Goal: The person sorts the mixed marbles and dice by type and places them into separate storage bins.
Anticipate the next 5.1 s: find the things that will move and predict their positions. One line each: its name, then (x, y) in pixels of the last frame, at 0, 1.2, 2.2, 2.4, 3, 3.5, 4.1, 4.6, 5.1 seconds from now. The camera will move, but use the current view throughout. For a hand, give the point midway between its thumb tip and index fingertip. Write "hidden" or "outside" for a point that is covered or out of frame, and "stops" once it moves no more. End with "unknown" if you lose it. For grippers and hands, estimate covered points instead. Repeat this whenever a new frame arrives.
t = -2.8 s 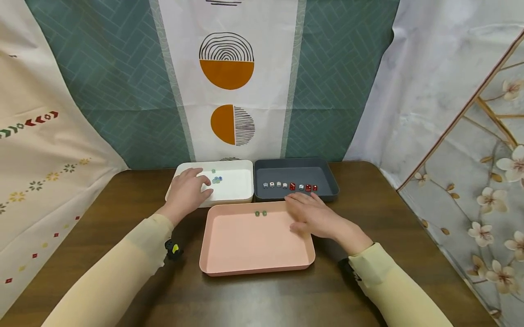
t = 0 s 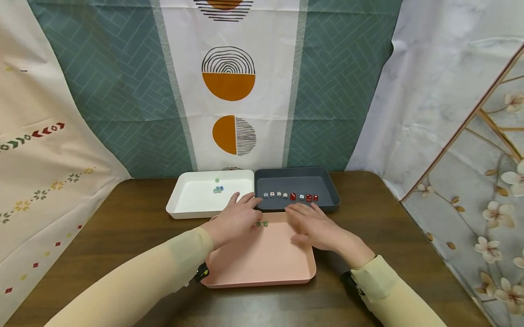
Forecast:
small green die: (259, 224) hidden (229, 224) (227, 224) hidden hidden hidden hidden hidden
left hand: (256, 227) (252, 223) (229, 225) (224, 227) (216, 225) (213, 225) (215, 221) (210, 207) (206, 200)

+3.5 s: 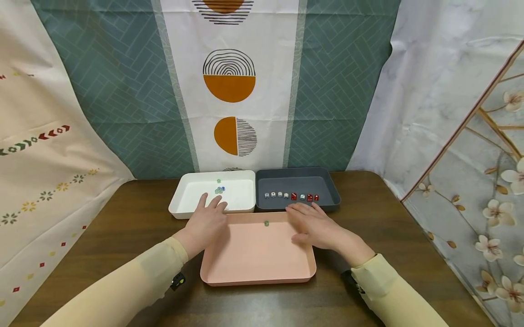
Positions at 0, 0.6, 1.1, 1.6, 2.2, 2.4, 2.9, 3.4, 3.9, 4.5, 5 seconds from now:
left hand: (215, 225) (217, 221) (212, 207) (208, 200) (210, 203) (211, 202) (211, 203) (210, 201) (214, 194) (239, 205) (260, 223)

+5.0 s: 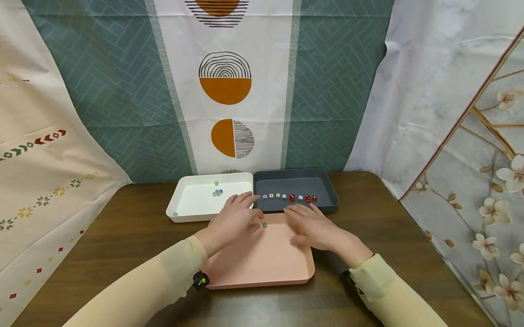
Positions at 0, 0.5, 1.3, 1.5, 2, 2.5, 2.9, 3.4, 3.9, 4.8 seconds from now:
left hand: (258, 224) (263, 227) (261, 228) (259, 230) (257, 232) (258, 232) (256, 225) (245, 215) (228, 208) (208, 204)

